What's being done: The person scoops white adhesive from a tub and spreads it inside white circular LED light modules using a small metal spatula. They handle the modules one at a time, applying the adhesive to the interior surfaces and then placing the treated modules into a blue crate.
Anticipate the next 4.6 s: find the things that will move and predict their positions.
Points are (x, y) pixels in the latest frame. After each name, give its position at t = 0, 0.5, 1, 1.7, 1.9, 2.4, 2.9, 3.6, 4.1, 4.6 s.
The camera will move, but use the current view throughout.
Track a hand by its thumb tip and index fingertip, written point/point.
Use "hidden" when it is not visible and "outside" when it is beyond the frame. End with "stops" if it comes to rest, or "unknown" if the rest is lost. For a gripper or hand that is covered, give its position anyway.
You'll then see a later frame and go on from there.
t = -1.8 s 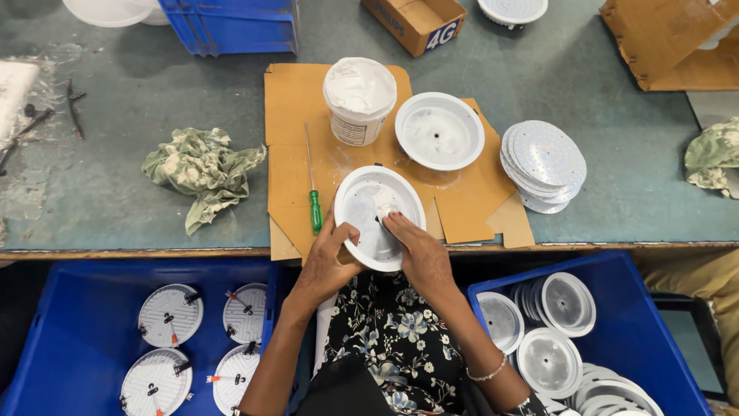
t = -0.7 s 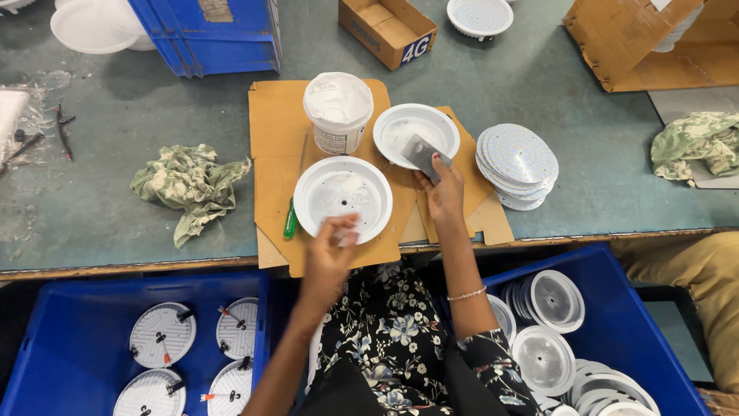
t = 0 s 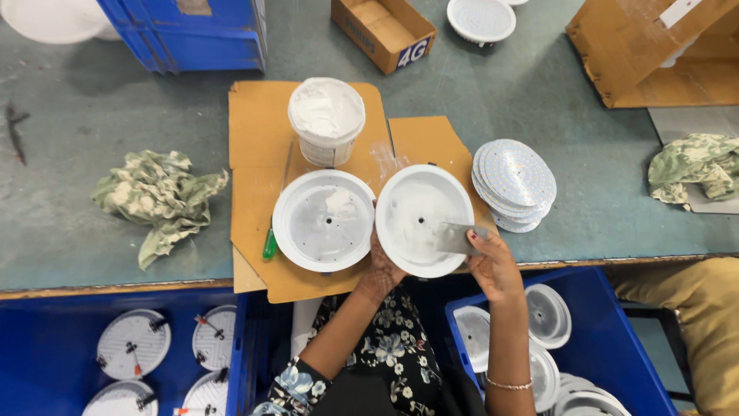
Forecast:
white round lamp housing: (424, 221) (432, 223) (437, 227) (441, 227) (441, 222) (438, 215) (444, 223) (440, 223) (444, 218) (444, 218)
small metal spatula: (460, 238) (475, 214) (467, 216) (458, 207) (435, 219) (442, 251) (456, 245) (470, 228) (351, 218) (319, 224)
left hand: (383, 206)/(414, 194) (406, 224)/(416, 202) (434, 233)/(427, 186) (437, 206)/(445, 179) (433, 192)/(446, 171) (428, 181)/(445, 166) (439, 202)/(447, 174) (420, 203)/(427, 177) (392, 200)/(416, 184) (395, 196)/(416, 180)
right hand: (474, 234)/(465, 228) (484, 214)/(483, 211) (466, 214)/(468, 208) (445, 209)/(447, 196) (435, 223)/(431, 210) (459, 257)/(435, 243) (461, 252)/(454, 234) (466, 236)/(461, 222) (343, 214)/(331, 197) (323, 247)/(315, 235)

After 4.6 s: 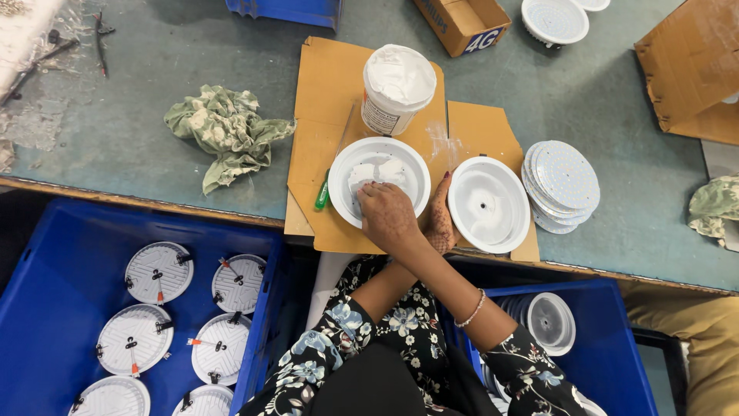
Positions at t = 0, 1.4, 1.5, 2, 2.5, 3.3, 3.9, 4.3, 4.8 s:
white round lamp housing: (488, 205) (486, 207) (487, 207) (487, 209) (486, 208) (484, 207) (425, 227) (254, 69) (256, 55)
small metal spatula: (367, 188) (509, 211) (505, 198) (492, 234) (482, 217) (489, 223) (567, 193) (566, 224) (506, 201)
left hand: (442, 176)/(465, 165) (456, 189)/(472, 166) (456, 191)/(472, 168) (460, 195)/(474, 167) (461, 201)/(471, 169) (457, 203)/(465, 172) (376, 202)/(392, 191) (195, 42)/(197, 26) outside
right hand: (367, 210)/(362, 197) (514, 221)/(501, 206) (515, 202)/(505, 190) (503, 244)/(491, 230) (497, 226)/(483, 214) (481, 226)/(487, 208) (582, 204)/(589, 198) (574, 228)/(576, 216) (513, 200)/(514, 188)

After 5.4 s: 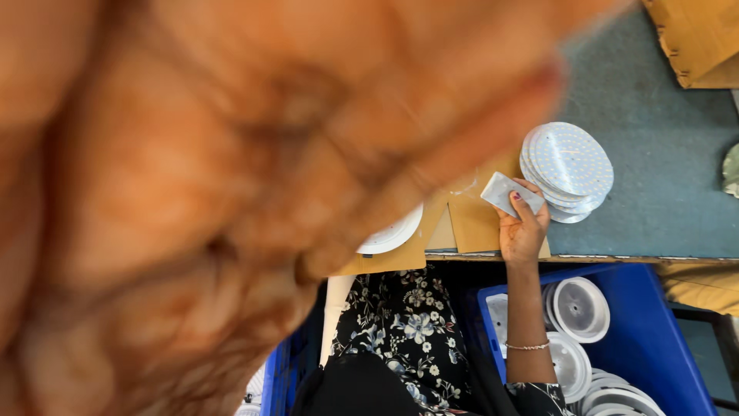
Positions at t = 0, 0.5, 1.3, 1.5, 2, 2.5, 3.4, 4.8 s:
white round lamp housing: (393, 233) (393, 233) (392, 199) (406, 198) (407, 197) (408, 196) (409, 197) (429, 196)
small metal spatula: (510, 194) (511, 195) (423, 91) (385, 85) (382, 79) (387, 63) (416, 200) (420, 226)
left hand: (471, 177)/(436, 29) (394, 242)/(364, 103) (360, 177)/(351, 188) (368, 181)/(360, 194) (370, 178)/(362, 192) (369, 176)/(364, 191) (366, 176)/(370, 189) (405, 161)/(412, 155)
right hand: (516, 195)/(519, 182) (518, 194)/(519, 182) (424, 93)/(420, 81) (387, 87)/(377, 83) (381, 89)/(378, 74) (378, 60)/(380, 52) (424, 221)/(416, 198) (437, 247)/(414, 232)

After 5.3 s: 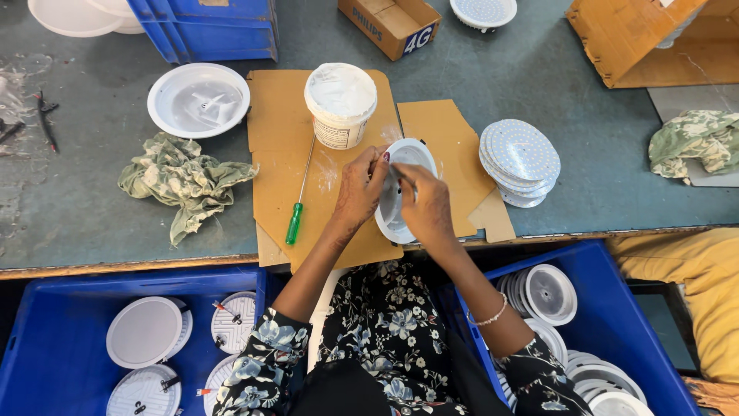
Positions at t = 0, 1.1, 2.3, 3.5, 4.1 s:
small metal spatula: (401, 178) (413, 230) (409, 209) (399, 195) (387, 224)
left hand: (385, 156)/(391, 152) (390, 170)/(393, 157) (379, 178)/(381, 163) (380, 185)/(382, 168) (373, 174)/(380, 172)
right hand: (404, 183)/(395, 165) (408, 234)/(409, 214) (421, 216)/(411, 201) (400, 199)/(396, 181) (393, 228)/(383, 209)

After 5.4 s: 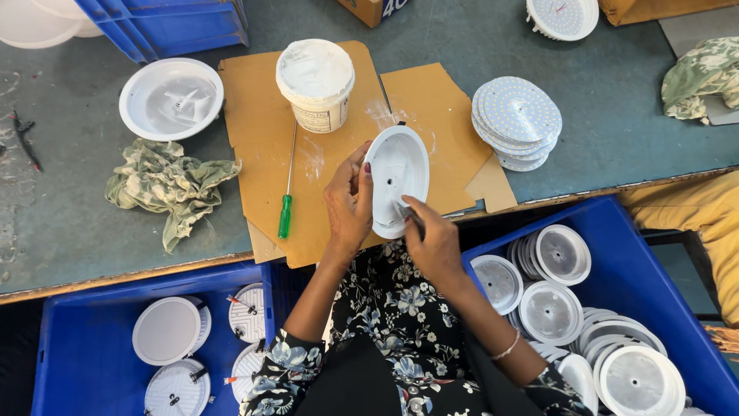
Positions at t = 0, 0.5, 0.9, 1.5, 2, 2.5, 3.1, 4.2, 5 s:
white round lamp housing: (395, 181) (377, 176) (416, 188) stops
small metal spatula: (408, 213) (425, 169) (505, 170) (494, 173) (509, 168) (495, 154) (496, 161) (359, 218) (406, 211)
round LED circuit board: (520, 111) (520, 111) (520, 111) (524, 117) (522, 49) (310, 239) (310, 233) (345, 210) (369, 215)
left hand: (365, 165)/(370, 163) (332, 157)/(331, 165) (434, 114)/(414, 88) (521, 158)/(543, 89) (506, 124)/(517, 6) (247, 250)/(324, 198) (251, 241)/(320, 199) (308, 217)/(355, 176) (358, 226)/(367, 180)
right hand: (409, 220)/(405, 197) (434, 169)/(427, 161) (515, 174)/(511, 173) (478, 186)/(468, 181) (516, 171)/(501, 165) (493, 159)/(470, 162) (509, 161)/(495, 151) (382, 233)/(371, 214) (399, 214)/(395, 198)

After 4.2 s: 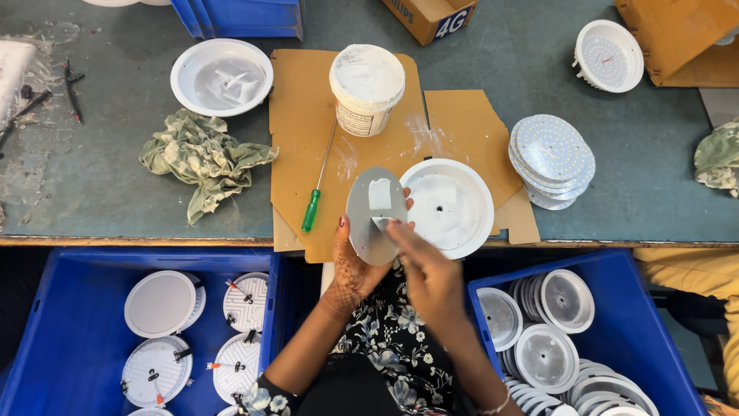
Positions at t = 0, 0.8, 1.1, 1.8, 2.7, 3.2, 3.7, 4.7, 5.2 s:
small metal spatula: (386, 226) (435, 228) (437, 208) (415, 256) (429, 239) (434, 241) (449, 254) (424, 232) (440, 210)
round LED circuit board: (376, 216) (399, 225) (407, 231) (404, 220) (402, 215) (410, 210) (419, 210) (405, 215) (412, 225)
left hand: (338, 215)/(387, 184) (386, 234)/(398, 191) (403, 237)/(407, 190) (375, 200)/(411, 199) (360, 181)/(417, 190) (398, 211)/(403, 177) (425, 241)/(406, 162) (392, 237)/(401, 176) (401, 262)/(403, 185)
right hand: (406, 246)/(398, 224) (428, 230)/(426, 213) (429, 211)/(435, 207) (413, 253)/(406, 235) (442, 248)/(429, 230) (425, 239)/(425, 223) (438, 259)/(437, 248) (421, 237)/(419, 219) (432, 212)/(436, 208)

